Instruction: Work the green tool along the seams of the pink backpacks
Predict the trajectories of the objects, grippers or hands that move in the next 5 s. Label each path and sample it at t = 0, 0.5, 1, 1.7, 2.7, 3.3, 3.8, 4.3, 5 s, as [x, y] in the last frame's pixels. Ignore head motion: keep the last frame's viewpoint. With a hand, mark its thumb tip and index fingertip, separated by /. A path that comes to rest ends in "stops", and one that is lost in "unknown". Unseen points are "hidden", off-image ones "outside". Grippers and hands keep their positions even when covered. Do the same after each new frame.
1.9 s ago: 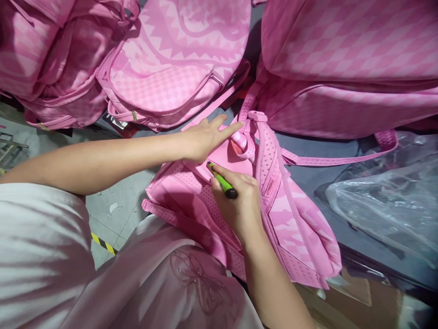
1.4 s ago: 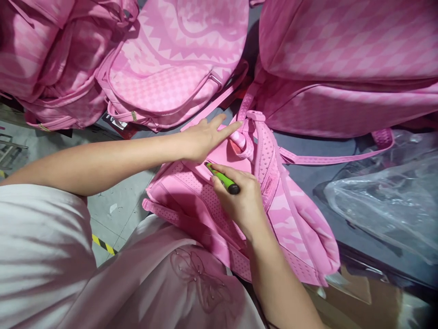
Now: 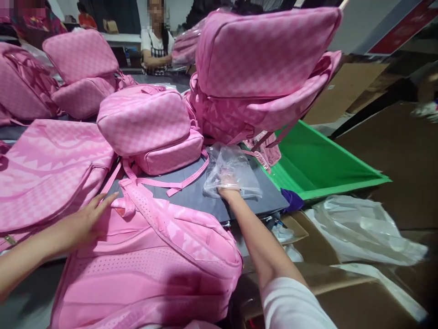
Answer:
green pen-shaped tool: hidden hidden [243, 201] [236, 240] [145, 223] [163, 218] outside [178, 178] [195, 220]
pink patterned backpack: [147, 260] [156, 261] [156, 261] [156, 261] [151, 266] [148, 267] [149, 212] hidden [132, 76]
clear plastic bag: [231, 171] [228, 188] [224, 173] [224, 186] stops
black and pink card tag: hidden hidden hidden [204, 232] [113, 247] hidden hidden hidden hidden
left hand: [98, 230]/[117, 195] [215, 166]/[210, 164] [207, 146]/[208, 136] [182, 246]/[185, 228] [86, 267]/[72, 246] [83, 268]/[76, 249] unknown
right hand: [214, 183]/[212, 178] [217, 208]/[212, 196] [222, 199]/[213, 195] [213, 238]/[211, 233] [117, 245]/[120, 247] [134, 240]/[135, 243] outside [146, 179]/[143, 164] [172, 227]/[174, 214]

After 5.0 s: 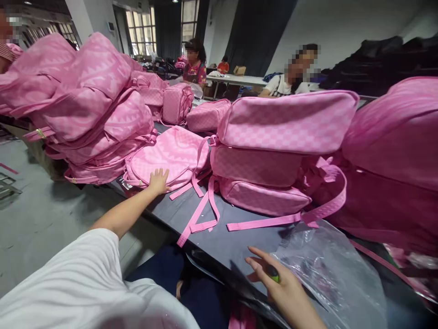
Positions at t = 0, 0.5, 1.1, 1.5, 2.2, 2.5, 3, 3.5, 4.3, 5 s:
green pen-shaped tool: [274, 275] [192, 261] [159, 253] [181, 246] [229, 257] [232, 259] [267, 263] [244, 246] [236, 237] [234, 232]
pink patterned backpack: [170, 157] [156, 185] [170, 218] [172, 235] [189, 230] [190, 231] [189, 221] [184, 217] [184, 213] [184, 211]
left hand: [171, 188]/[168, 171] [132, 192]/[139, 193] unknown
right hand: [248, 259]/[245, 250] [181, 239]/[181, 236] [147, 248]/[156, 212] [183, 252]/[185, 240] [222, 251]/[232, 254] [225, 253]/[232, 255] [248, 239]/[241, 238] [228, 232]/[233, 238] [220, 225]/[223, 230] [219, 222]/[223, 229]

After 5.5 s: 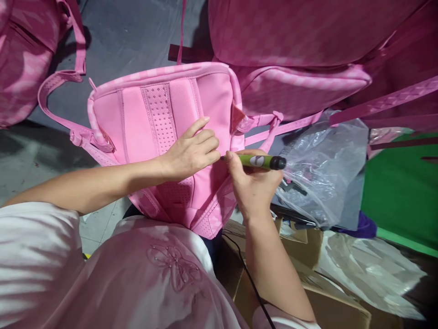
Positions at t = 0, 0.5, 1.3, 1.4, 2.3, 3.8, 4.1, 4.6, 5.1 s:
green pen-shaped tool: [256, 161] [256, 177] [215, 224] [211, 225] [228, 180] [224, 177] [219, 175] [217, 175] [190, 190]
pink patterned backpack: [171, 144] [171, 150] [205, 203] [207, 199] [199, 198] [195, 189] [195, 189] [195, 189] [204, 197]
left hand: [214, 149]/[210, 156] [199, 147]/[197, 134] [191, 147]/[213, 105] [195, 145]/[220, 104] [205, 146]/[241, 118] [206, 141]/[234, 118] [208, 139]/[233, 119] [205, 141]/[235, 117] [157, 164]/[186, 99]
right hand: [228, 152]/[232, 157] [233, 168]/[242, 153] [203, 207]/[196, 198] [200, 209]/[193, 199] [220, 181]/[209, 172] [211, 177]/[202, 166] [211, 177]/[202, 166] [210, 175]/[204, 167] [179, 191]/[171, 182]

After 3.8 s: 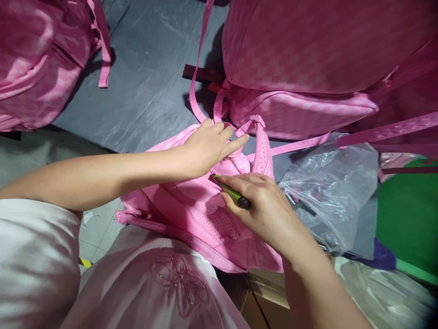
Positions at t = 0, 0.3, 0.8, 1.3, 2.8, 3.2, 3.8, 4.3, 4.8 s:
green pen-shaped tool: [231, 192] [227, 189] [225, 189] [198, 202] [189, 182] [190, 185] [183, 180] [185, 180] [201, 185]
pink patterned backpack: [202, 201] [202, 201] [202, 201] [211, 210] [206, 210] [199, 208] [195, 206] [196, 203] [192, 201]
left hand: [215, 155]/[243, 135] [217, 154]/[242, 136] [214, 155]/[244, 135] [167, 173]/[200, 116] [168, 158]/[191, 117] [168, 156]/[189, 119] [167, 157]/[189, 119] [165, 156]/[190, 120] [172, 152]/[186, 114]
right hand: [219, 190]/[211, 178] [219, 190]/[210, 178] [218, 188]/[212, 180] [188, 202]/[180, 193] [180, 181]/[177, 171] [179, 179]/[178, 170] [176, 182]/[173, 169] [175, 180]/[172, 169] [196, 184]/[186, 178]

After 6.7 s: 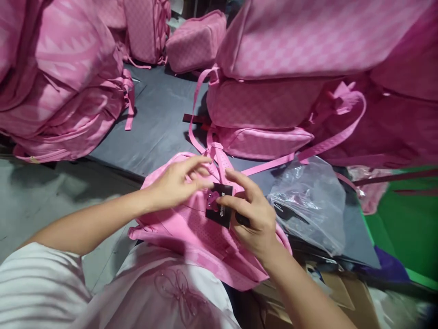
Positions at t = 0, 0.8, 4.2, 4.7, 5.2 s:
green pen-shaped tool: [242, 218] [213, 185] hidden hidden hidden
pink patterned backpack: [202, 224] [194, 216] outside outside outside
black and pink card tag: [219, 203] [194, 177] hidden hidden hidden
left hand: [211, 181]/[212, 169] [167, 183]/[162, 166] outside outside outside
right hand: [224, 204]/[213, 204] [204, 180]/[198, 181] unknown

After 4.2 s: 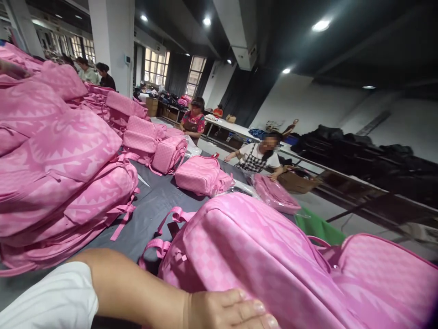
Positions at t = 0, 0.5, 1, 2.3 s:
pink patterned backpack: [264, 270] [264, 274] [267, 264] [303, 288]
pink checkered backpack: [387, 274] [387, 274] hidden outside
left hand: outside outside/[277, 327] outside outside

